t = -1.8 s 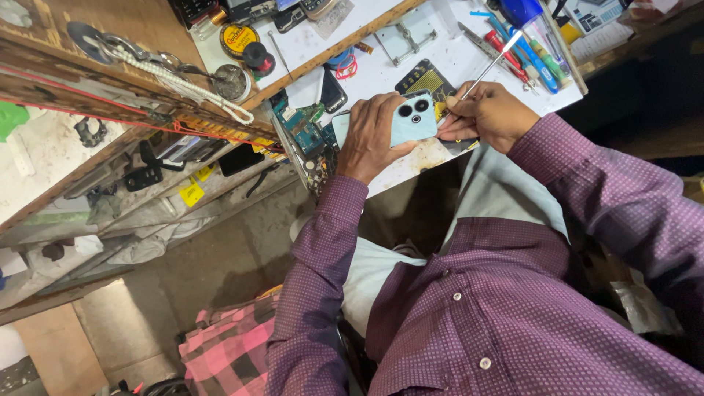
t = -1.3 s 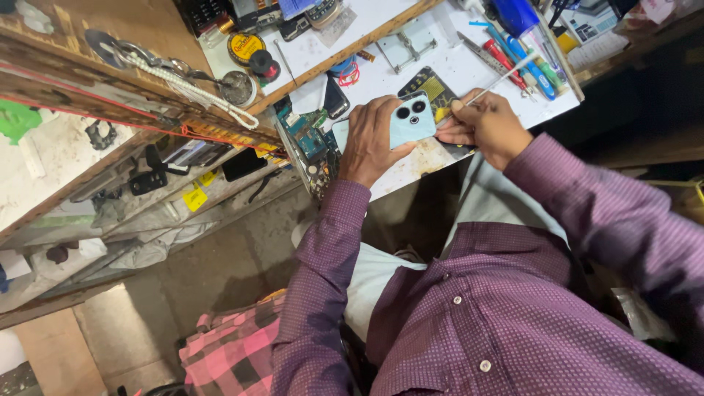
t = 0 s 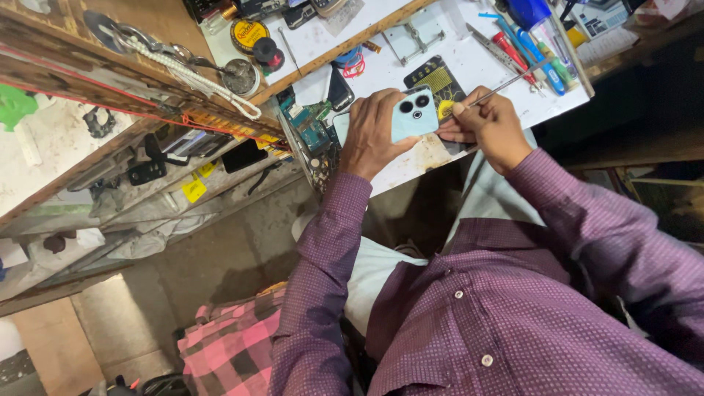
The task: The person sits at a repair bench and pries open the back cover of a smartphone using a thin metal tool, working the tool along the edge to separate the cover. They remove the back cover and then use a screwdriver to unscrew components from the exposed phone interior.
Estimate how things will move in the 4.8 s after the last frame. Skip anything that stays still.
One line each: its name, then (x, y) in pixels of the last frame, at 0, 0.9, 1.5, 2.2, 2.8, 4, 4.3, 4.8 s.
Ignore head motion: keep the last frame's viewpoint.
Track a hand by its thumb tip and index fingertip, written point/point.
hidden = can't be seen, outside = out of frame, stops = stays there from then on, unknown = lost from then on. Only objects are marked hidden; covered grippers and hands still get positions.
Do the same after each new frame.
smartphone body: (391, 119) (388, 113) (385, 108) (393, 109) (397, 116) (402, 118) (406, 123) (399, 119)
light blue phone back cover: (394, 118) (390, 111) (388, 106) (395, 106) (399, 114) (403, 117) (409, 122) (400, 118)
thin metal pry tool: (497, 89) (499, 103) (496, 74) (516, 79) (518, 81) (517, 80) (519, 76) (550, 62)
left hand: (415, 140)/(400, 95) (414, 126)/(392, 79) (413, 121)/(385, 79) (426, 122)/(391, 79) (423, 137)/(389, 83) (423, 135)/(404, 85) (425, 141)/(412, 91) (420, 138)/(400, 89)
right hand: (456, 101)/(458, 108) (461, 94)/(459, 104) (462, 77)/(462, 86) (475, 76)/(476, 84) (475, 78)/(476, 83) (476, 87)/(475, 96) (473, 91)/(475, 99) (500, 70)/(495, 76)

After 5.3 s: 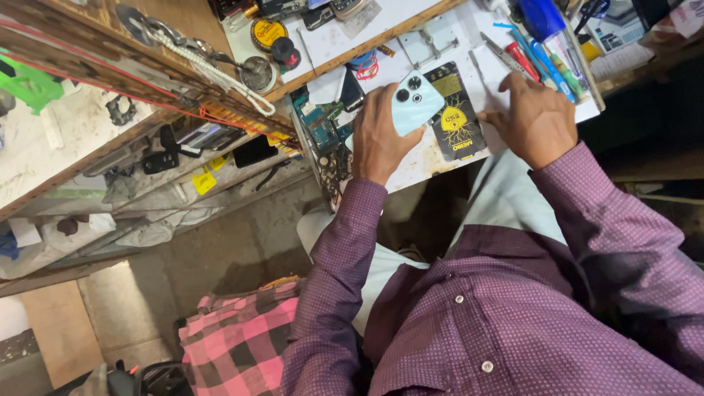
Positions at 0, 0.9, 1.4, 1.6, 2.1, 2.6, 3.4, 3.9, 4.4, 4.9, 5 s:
smartphone body: (398, 116) (429, 139) (415, 164) (410, 167) (427, 173) (431, 179) (446, 185) (463, 196) stops
light blue phone back cover: (399, 114) (431, 138) (420, 158) (421, 158) (433, 166) (442, 170) (455, 173) (472, 180) (477, 188) (486, 196) (484, 197)
left hand: (420, 128)/(394, 83) (406, 129)/(394, 113) (393, 146)/(417, 126) (403, 154)/(417, 128) (436, 171)/(399, 130) (438, 182)/(394, 134) (461, 188)/(409, 142) (476, 206)/(434, 144) stops
right hand: (479, 114)/(504, 98) (450, 128)/(436, 106) (433, 176)/(437, 129) (425, 197)/(427, 141) (456, 177)/(447, 144) (467, 175)/(456, 143) (466, 192)/(444, 158) (472, 178)/(461, 143) (460, 156)/(457, 139) (457, 154)/(455, 128) (456, 153)/(454, 126)

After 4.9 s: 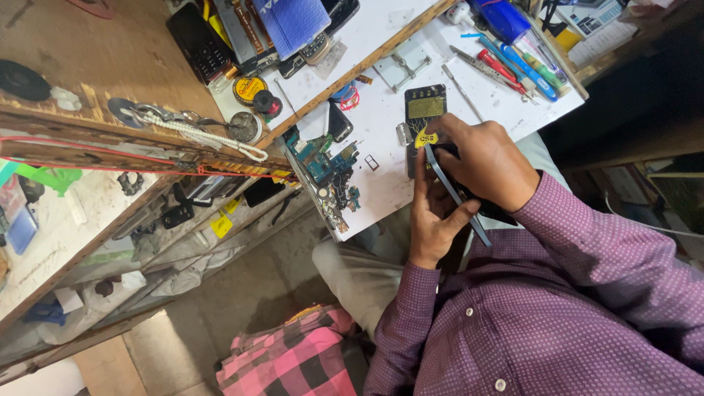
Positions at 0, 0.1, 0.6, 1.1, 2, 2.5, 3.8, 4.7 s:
smartphone body: (458, 196) (456, 195) (445, 197) (443, 198) (448, 200) (447, 199) (440, 199) (431, 202)
left hand: (475, 205)/(422, 150) (471, 205)/(419, 153) (457, 203)/(416, 154) (451, 204)/(416, 154) (461, 204)/(420, 154) (461, 204)/(420, 154) (447, 206)/(416, 154) (417, 206)/(410, 155)

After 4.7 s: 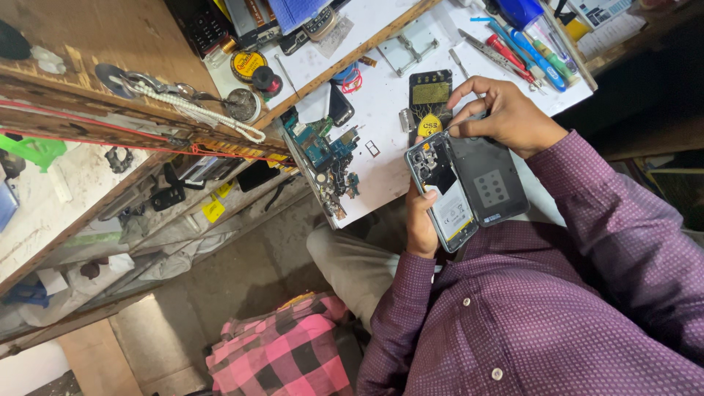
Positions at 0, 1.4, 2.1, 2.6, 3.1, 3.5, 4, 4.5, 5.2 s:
smartphone body: (442, 191) (427, 196) (426, 192) (427, 198) (425, 200) (431, 202) (435, 205) (429, 211) (430, 212)
light blue phone back cover: (486, 176) (474, 180) (468, 170) (474, 181) (477, 184) (474, 185) (477, 191) (489, 201) (494, 208)
left hand: (428, 195)/(422, 142) (420, 186)/(423, 159) (411, 175)/(418, 158) (418, 179)/(430, 166) (412, 180)/(429, 163) (424, 184)/(421, 154) (436, 188)/(431, 152) (428, 190)/(443, 178) (427, 195)/(440, 176)
right hand: (456, 132)/(450, 110) (443, 146)/(436, 115) (442, 160)/(442, 118) (449, 164)/(439, 125) (451, 166)/(437, 129) (448, 163)/(444, 140) (455, 171)/(455, 162) (459, 178)/(462, 174) (459, 173)/(466, 176)

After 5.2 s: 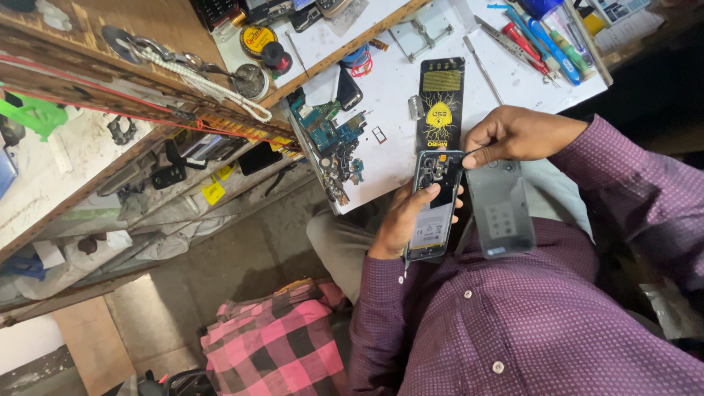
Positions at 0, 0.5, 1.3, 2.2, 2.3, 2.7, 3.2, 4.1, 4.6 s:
smartphone body: (435, 205) (414, 210) (400, 218) (327, 233) (340, 230) (414, 240) (421, 239) (420, 242) (429, 238)
light blue phone back cover: (498, 205) (491, 220) (506, 217) (507, 179) (498, 181) (461, 161) (463, 164) (464, 159) (465, 151)
left hand: (433, 188)/(447, 169) (421, 197)/(436, 186) (416, 212)/(429, 204) (319, 222)/(341, 205) (332, 216)/(355, 198) (406, 229)/(427, 212) (410, 226)/(433, 213) (398, 231)/(432, 214) (398, 221)/(442, 198)
right hand: (467, 167)/(472, 171) (460, 184)/(471, 185) (456, 201)/(452, 199) (470, 147)/(482, 145) (469, 138)/(470, 138) (471, 111)/(475, 119) (481, 103)/(472, 116) (519, 62)/(505, 90) (466, 123)/(455, 121)

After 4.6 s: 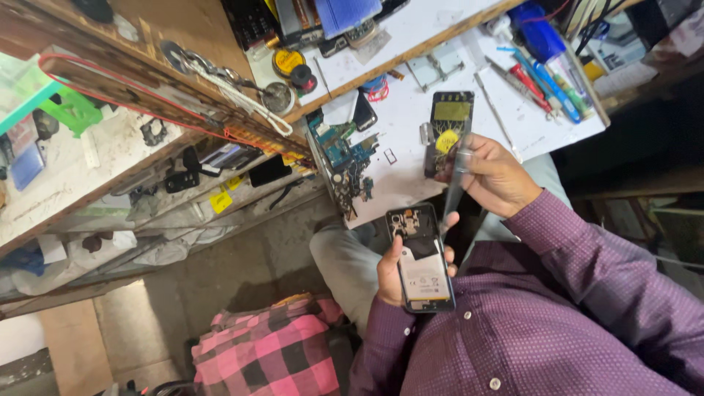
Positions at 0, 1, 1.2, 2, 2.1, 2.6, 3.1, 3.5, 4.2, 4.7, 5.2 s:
smartphone body: (421, 259) (425, 228) (428, 230) (431, 229) (424, 231) (382, 249) (367, 254) (368, 257) (376, 256) (389, 249) (393, 250)
light blue phone back cover: (459, 178) (442, 185) (445, 188) (461, 180) (468, 169) (500, 157) (433, 166) (411, 164) (406, 167) stops
left hand: (392, 239)/(436, 221) (435, 220)/(431, 201) (438, 221)/(437, 205) (442, 217)/(444, 206) (431, 222)/(435, 205) (366, 242)/(376, 214) (347, 249)/(357, 220) (348, 253)/(359, 223) (357, 249)/(371, 222) (374, 241)/(384, 215) (379, 242)/(388, 213)
right hand: (460, 152)/(451, 150) (449, 165)/(446, 149) (449, 167)/(446, 154) (494, 193)/(489, 189) (502, 181)/(498, 175) (537, 157)/(527, 138) (469, 200)/(433, 177) (434, 200)/(405, 175) (441, 188)/(440, 156) (491, 168)/(476, 151) (530, 99)/(528, 91)

